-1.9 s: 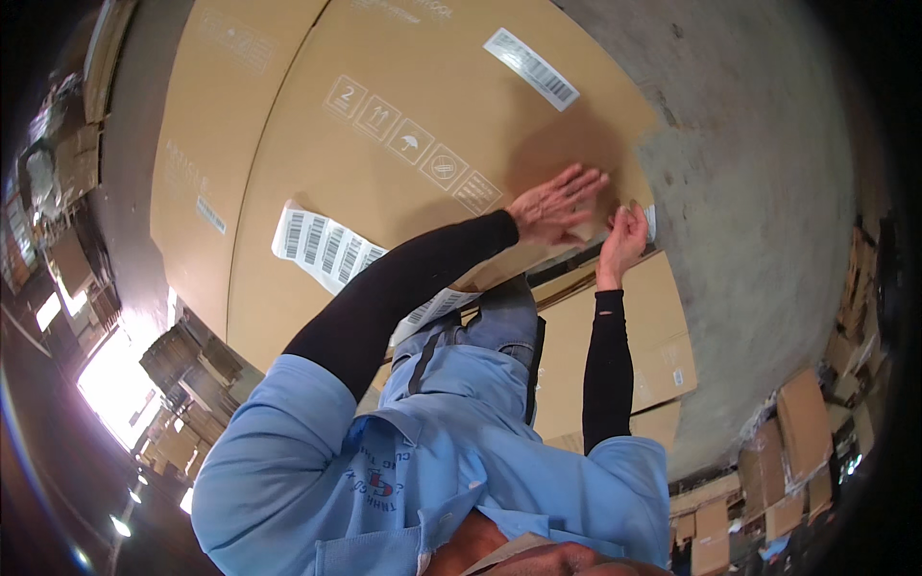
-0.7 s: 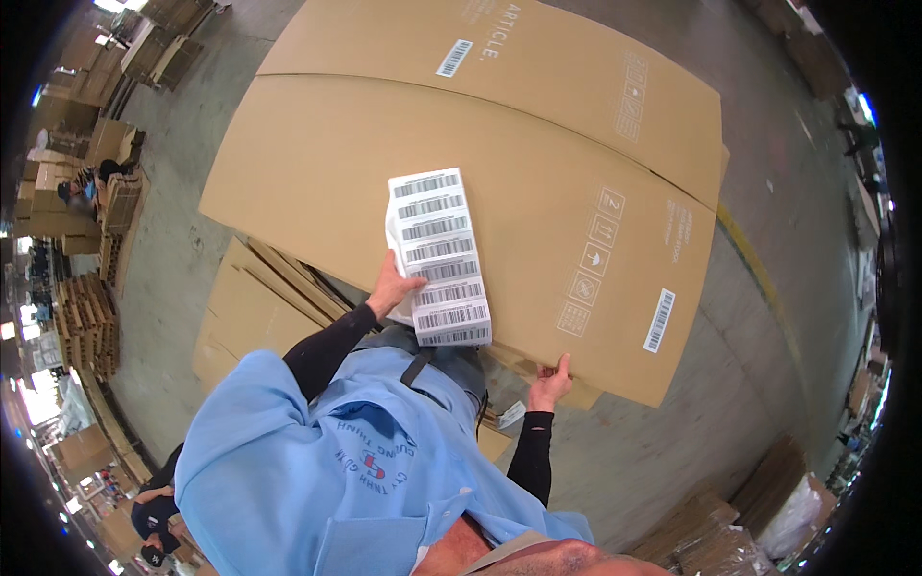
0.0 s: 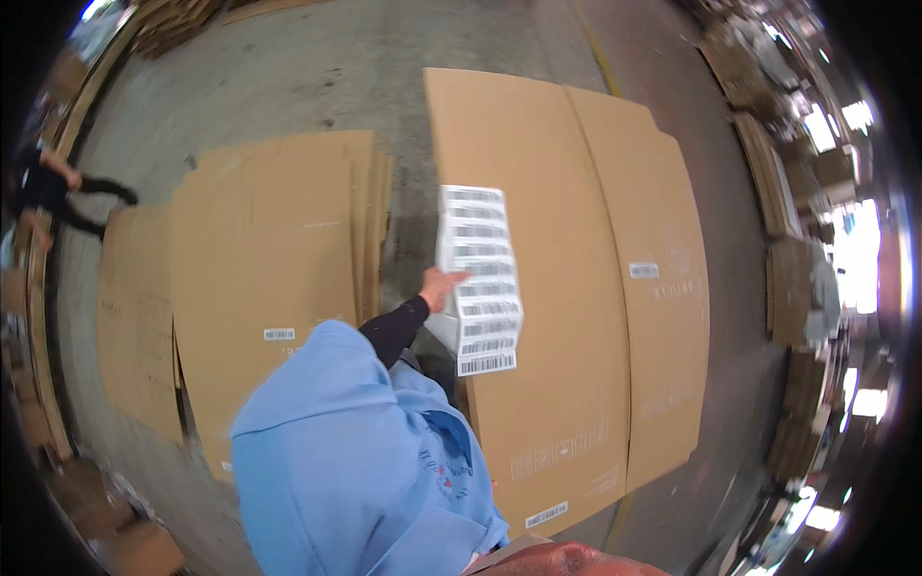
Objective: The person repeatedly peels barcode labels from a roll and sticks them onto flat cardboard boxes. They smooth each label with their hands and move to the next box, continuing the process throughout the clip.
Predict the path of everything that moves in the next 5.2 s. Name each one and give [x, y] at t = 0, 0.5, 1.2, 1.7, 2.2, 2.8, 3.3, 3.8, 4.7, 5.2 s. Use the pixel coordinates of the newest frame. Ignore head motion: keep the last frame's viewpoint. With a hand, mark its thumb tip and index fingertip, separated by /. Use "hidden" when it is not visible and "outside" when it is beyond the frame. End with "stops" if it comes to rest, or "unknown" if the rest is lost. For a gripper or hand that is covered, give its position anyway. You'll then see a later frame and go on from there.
white barcode label strip: [481, 279] [503, 287] [361, 245] [502, 348] [435, 369] [394, 387] [430, 221] [298, 319] [369, 503] [384, 524]
flat ARTICLE cardboard box: [569, 288] [582, 304] [733, 413] [700, 378] [660, 341] [625, 327] outside [253, 111] [186, 433] [312, 514]
left hand: [467, 274]/[462, 268] [484, 285]/[493, 274] [334, 219]/[364, 209] [506, 326]/[505, 336] [569, 371]/[579, 373] [569, 315]/[584, 310] [393, 81]/[408, 72] [283, 258]/[286, 251] [433, 562]/[442, 555] [431, 569]/[440, 562]
right hand: [497, 471]/[490, 460] [485, 433]/[527, 419] [747, 527]/[767, 503] unknown

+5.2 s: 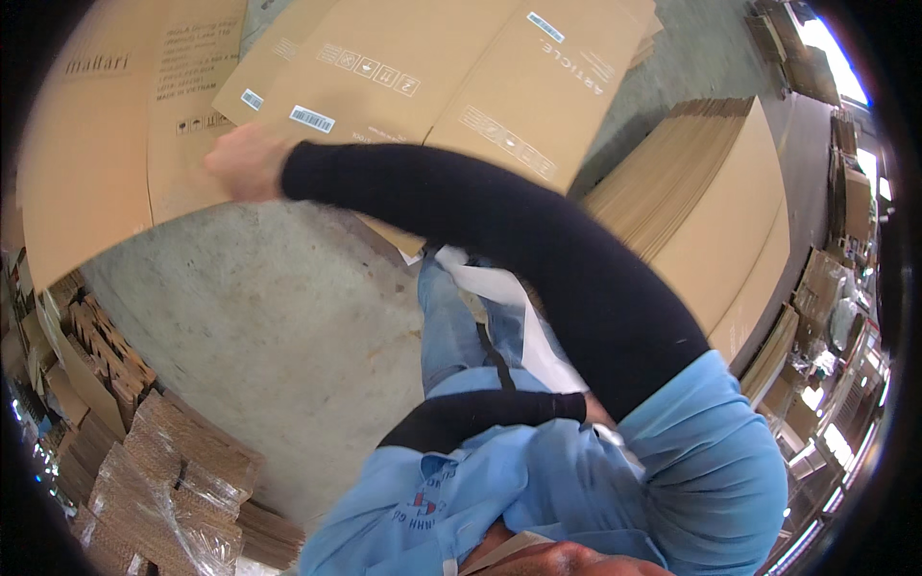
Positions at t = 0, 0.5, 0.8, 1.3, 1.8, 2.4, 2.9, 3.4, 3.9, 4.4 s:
white barcode label strip: [545, 353] [665, 372] [762, 371] [763, 267] [709, 214] [719, 209] [757, 375] [773, 352] [801, 367] [700, 501]
left hand: [642, 426]/[649, 420] [679, 423]/[687, 412] [766, 337]/[776, 318] unknown
right hand: [242, 178]/[242, 173] [711, 270]/[713, 260] [678, 383]/[677, 375] [597, 383]/[601, 384] [590, 359]/[601, 368] [585, 338]/[591, 355] [647, 381]/[636, 366] [748, 378]/[748, 363] [742, 361]/[745, 351] [680, 523]/[686, 509]

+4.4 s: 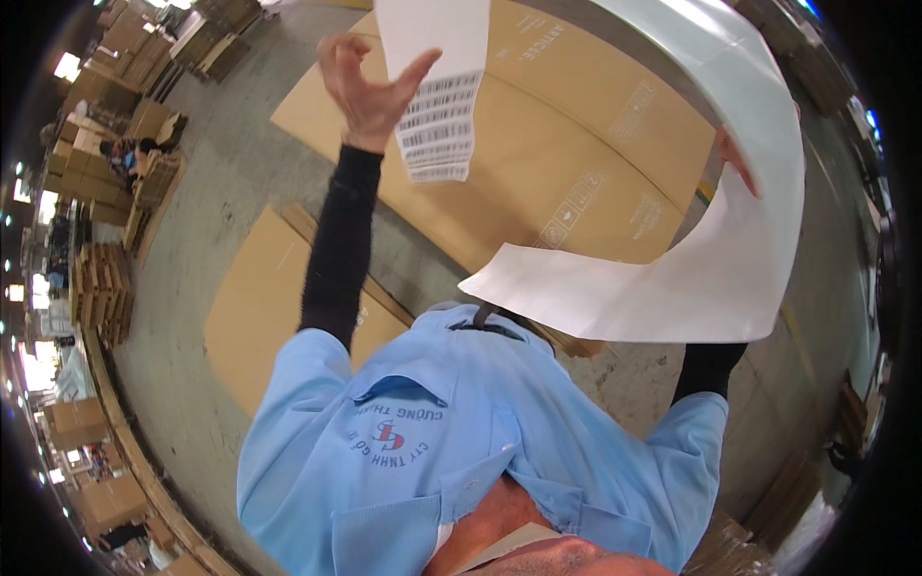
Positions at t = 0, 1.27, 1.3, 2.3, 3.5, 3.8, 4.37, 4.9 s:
white barcode label strip: [749, 187] [454, 82] [448, 74] [428, 182] [417, 152] [417, 150] [396, 143] [436, 120]
single barcode sticker: hidden hidden hidden hidden hidden hidden [359, 115] [269, 42]
left hand: [425, 47]/[363, 23] [390, 36]/[378, 36] [381, 36]/[370, 35] [406, 135]/[408, 123] [397, 137]/[366, 145] [393, 135]/[361, 143] [345, 102]/[341, 105] [235, 61]/[247, 51]
right hand: [775, 239]/[756, 225] [470, 130]/[495, 88] [459, 114]/[483, 74] [409, 144]/[416, 144] [397, 155]/[400, 144] [397, 156]/[396, 140] [394, 160]/[398, 136] [395, 117]/[400, 119]

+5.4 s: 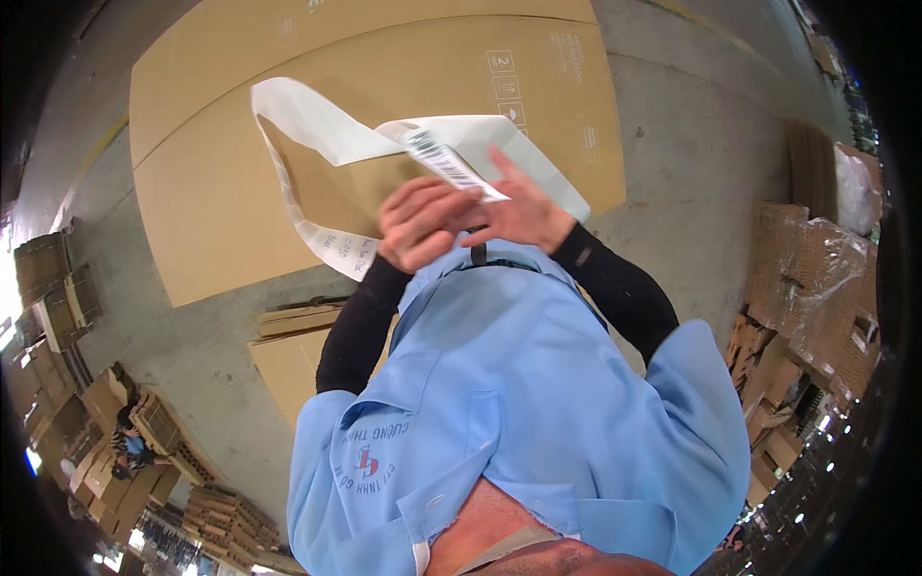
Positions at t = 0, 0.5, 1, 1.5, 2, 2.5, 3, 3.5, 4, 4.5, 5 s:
single barcode sticker: [449, 166] [549, 186] [584, 151] [581, 156] [592, 151] [582, 157] [573, 153] [579, 153] [572, 153] [566, 139] [572, 139]
left hand: [470, 218]/[429, 237] [541, 228]/[514, 234] [556, 163]/[541, 157] [576, 156]/[576, 144] [583, 136]/[586, 127] [576, 140]/[582, 134] [568, 107]/[562, 97] [569, 125]/[569, 110] [564, 121]/[564, 112] [561, 108]/[560, 102] [574, 110]/[573, 102]
right hand: [499, 145]/[447, 194] [564, 180]/[548, 179] [591, 164]/[584, 156] [607, 177]/[578, 171] [606, 167]/[588, 170] [588, 162]/[577, 172] [585, 174]/[578, 178] [590, 177]/[580, 180] [584, 177]/[574, 180] [575, 163]/[570, 170] [571, 163]/[567, 171]

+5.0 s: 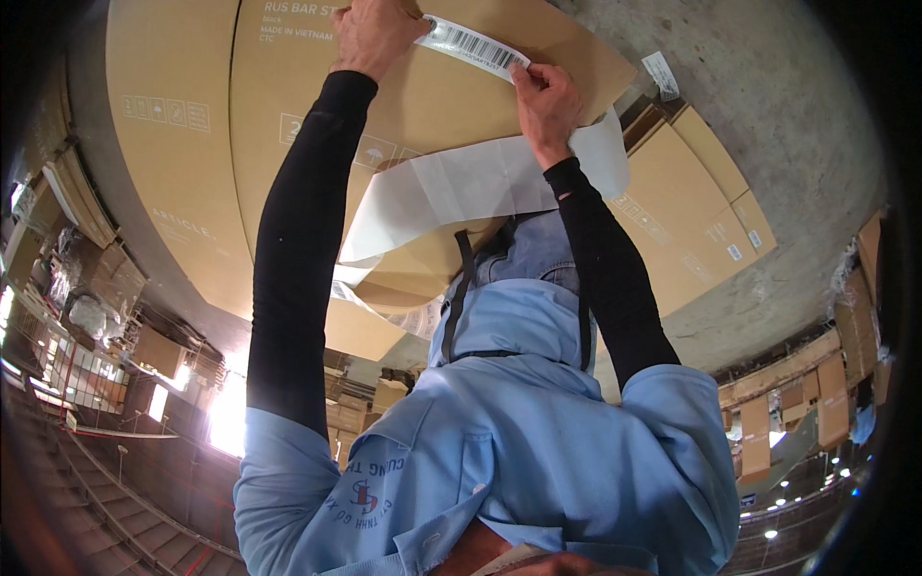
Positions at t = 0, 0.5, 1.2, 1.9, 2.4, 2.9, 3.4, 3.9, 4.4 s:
single barcode sticker: [474, 46] [477, 46] [477, 51] [482, 52] [472, 53] [461, 74] [487, 86] [477, 79] [481, 49]
left hand: [424, 21]/[408, 15] [437, 29]/[425, 5] [490, 99]/[476, 74] [479, 94]/[454, 69] [436, 44]/[425, 18] [392, 49]/[409, 64] [394, 62]/[400, 71] [419, 57]/[391, 53] [426, 23]/[411, 15]
right hand: [511, 69]/[522, 74] [512, 63]/[527, 71] [512, 71]/[525, 85] [516, 75]/[529, 88] [500, 82]/[511, 93] [490, 105]/[502, 116] [522, 113]/[531, 123] [525, 106]/[532, 115] [516, 72]/[528, 83]

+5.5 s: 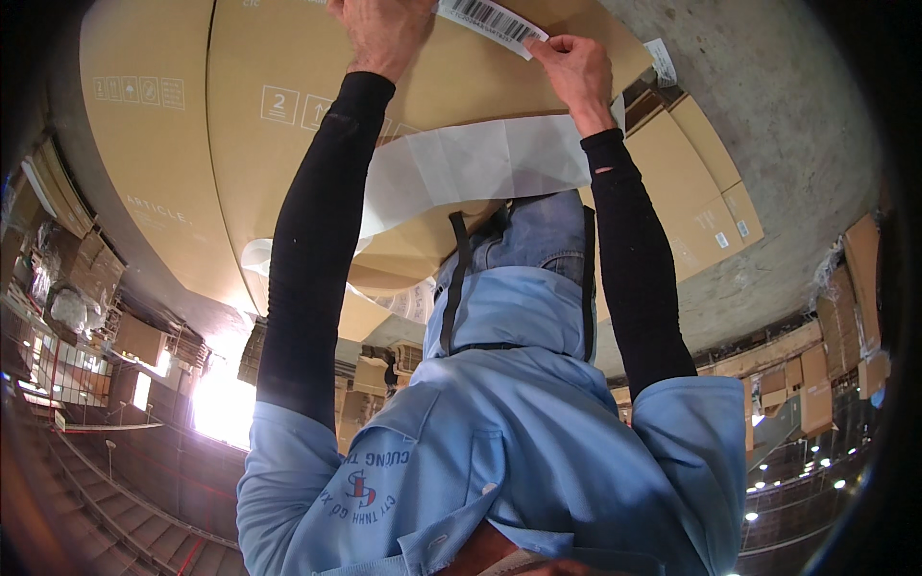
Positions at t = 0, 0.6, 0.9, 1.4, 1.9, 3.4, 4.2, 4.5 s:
white barcode label strip: [447, 166] [447, 166] [447, 166] [447, 166] [447, 166] [447, 166] [330, 223] [336, 236]
left hand: outside outside outside [458, 4]/outside [514, 107]/[506, 65] [412, 236]/[385, 247] [412, 254]/[391, 264] [416, 254]/[398, 261]
right hand: [526, 44]/[539, 55] [525, 44]/[540, 55] [525, 44]/[542, 56] [530, 50]/[564, 69] [578, 63]/[598, 85] [411, 192]/[375, 147] [383, 234]/[382, 187] [379, 237]/[376, 227]

